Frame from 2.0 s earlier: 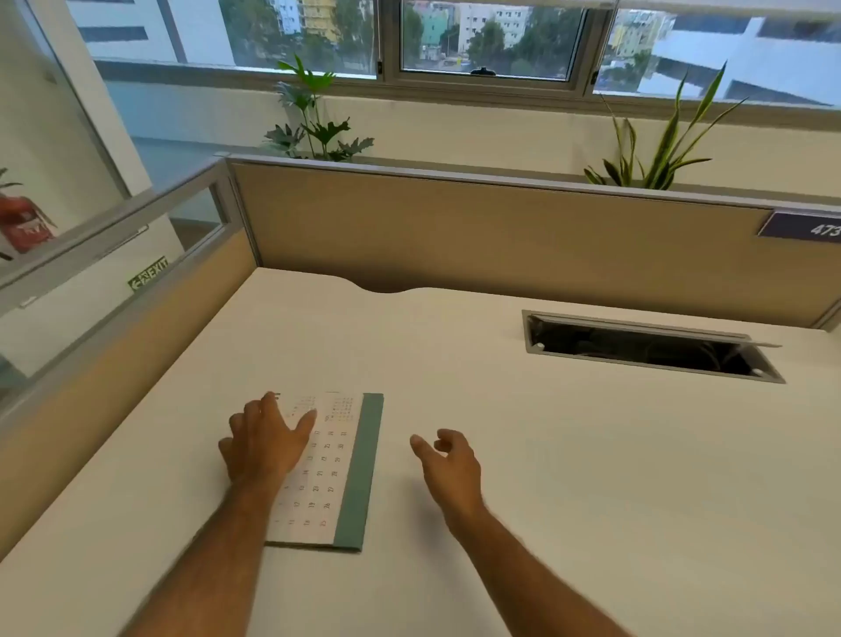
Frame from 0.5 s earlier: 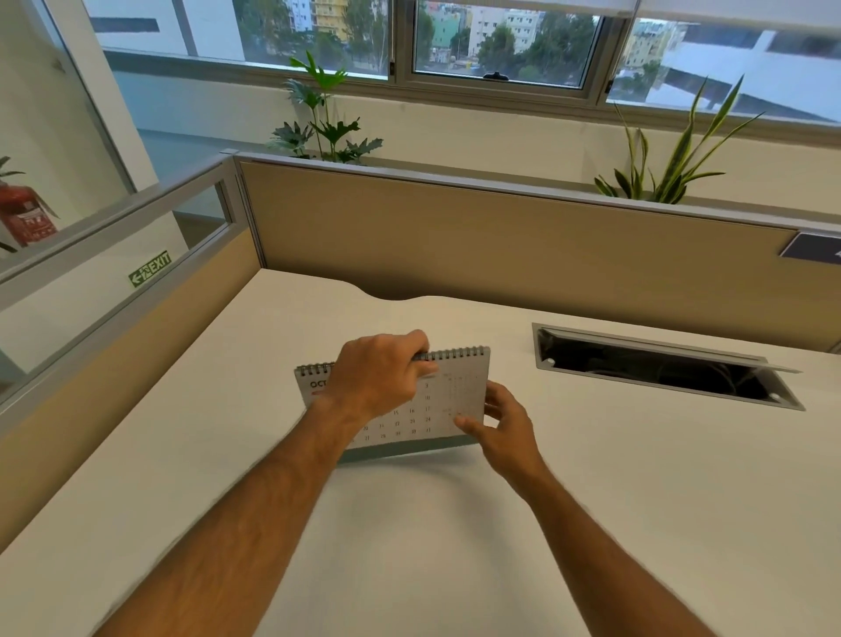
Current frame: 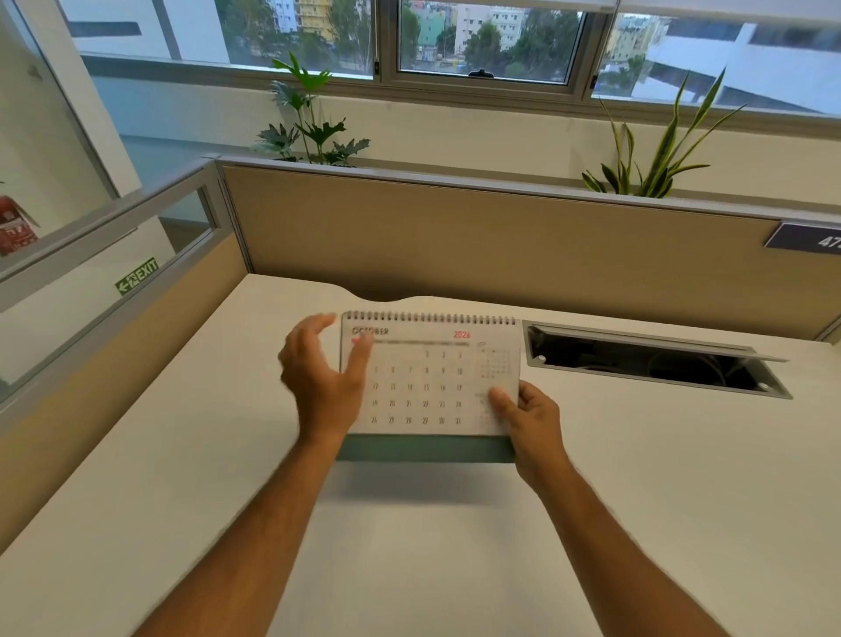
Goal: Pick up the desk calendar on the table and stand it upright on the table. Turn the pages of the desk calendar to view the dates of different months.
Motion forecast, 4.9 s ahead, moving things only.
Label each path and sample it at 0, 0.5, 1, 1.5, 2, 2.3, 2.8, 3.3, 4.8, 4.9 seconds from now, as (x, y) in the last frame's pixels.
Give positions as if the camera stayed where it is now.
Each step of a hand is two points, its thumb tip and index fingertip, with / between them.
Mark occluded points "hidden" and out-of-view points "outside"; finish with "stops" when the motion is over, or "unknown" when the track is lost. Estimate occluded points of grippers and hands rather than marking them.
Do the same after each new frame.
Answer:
white spiral-bound desk calendar with green base: (427, 387) (461, 382) (465, 384) (461, 382) (450, 381) (449, 375) (447, 347) (454, 332) stops
left hand: (364, 336)/(340, 321) (373, 398)/(371, 395) (382, 392)/(379, 399) (398, 393)/(383, 411) (389, 396)/(385, 397) (396, 396)/(389, 389) (413, 371)/(392, 347) (424, 359)/(403, 329) (409, 379)/(399, 347) (409, 379)/(399, 347)
right hand: (493, 390)/(492, 384) (522, 391)/(523, 385) (526, 390)/(529, 383) (522, 384)/(523, 373) (508, 381)/(514, 359) (499, 378)/(515, 361) (488, 350)/(504, 339) (493, 342)/(509, 329) (495, 358)/(513, 352) (500, 358)/(514, 356)

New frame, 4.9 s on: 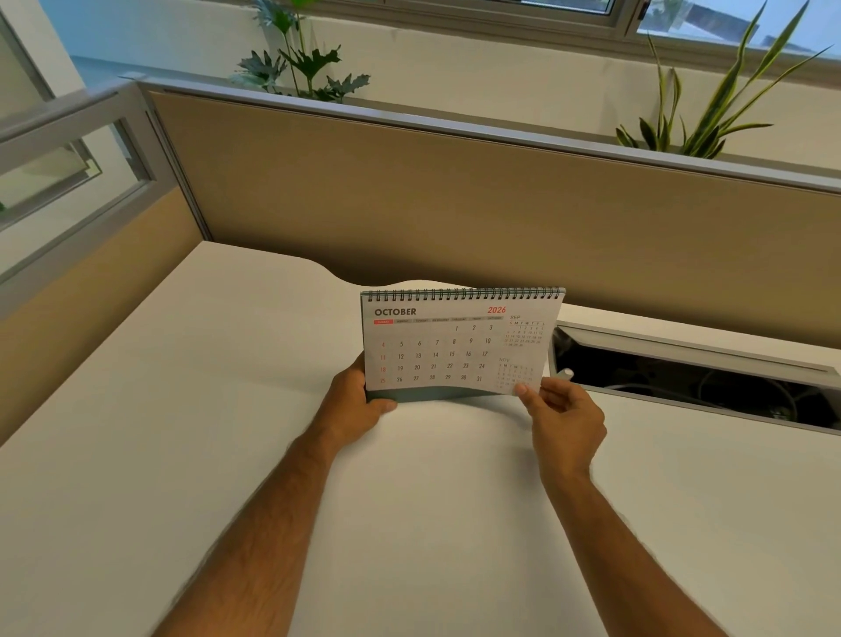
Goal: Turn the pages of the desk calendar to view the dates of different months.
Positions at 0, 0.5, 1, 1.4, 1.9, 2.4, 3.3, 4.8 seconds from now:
left hand: (396, 403)/(385, 357) (392, 387)/(397, 386) (396, 405)/(387, 358) (396, 404)/(386, 357) (397, 403)/(386, 360) (390, 408)/(388, 365) (396, 404)/(386, 358) (392, 407)/(386, 367)
right hand: (520, 384)/(539, 380) (554, 390)/(565, 411) (648, 209)/(567, 242) (590, 236)/(557, 256) (523, 378)/(536, 364) (534, 388)/(543, 395) (541, 250)/(514, 280) (534, 386)/(533, 397)

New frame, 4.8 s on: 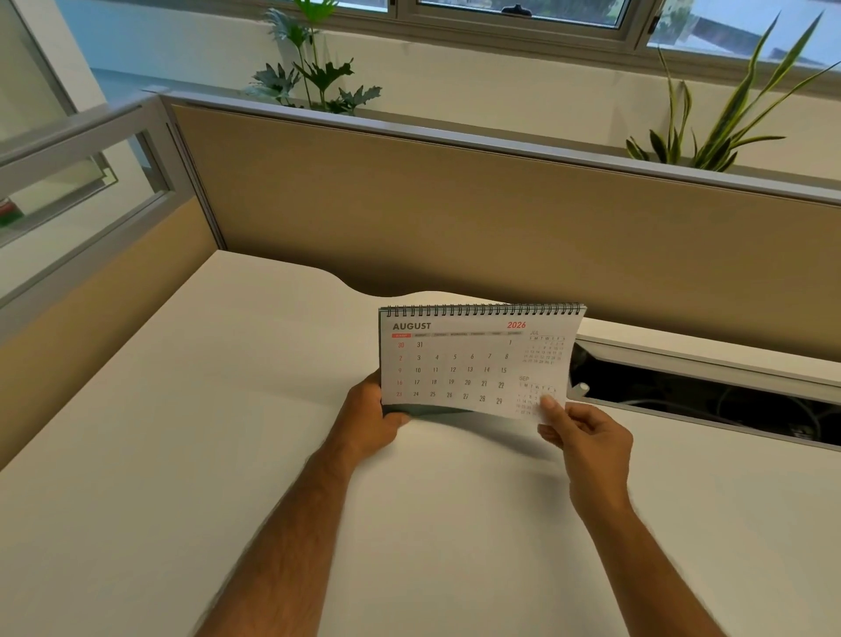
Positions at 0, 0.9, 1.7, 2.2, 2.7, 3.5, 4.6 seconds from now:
right hand: (552, 402)/(551, 413) (626, 259)/(556, 273) (559, 331)/(575, 316) (538, 391)/(556, 379) (563, 398)/(566, 403) (650, 271)/(545, 282) (506, 324)/(506, 288)

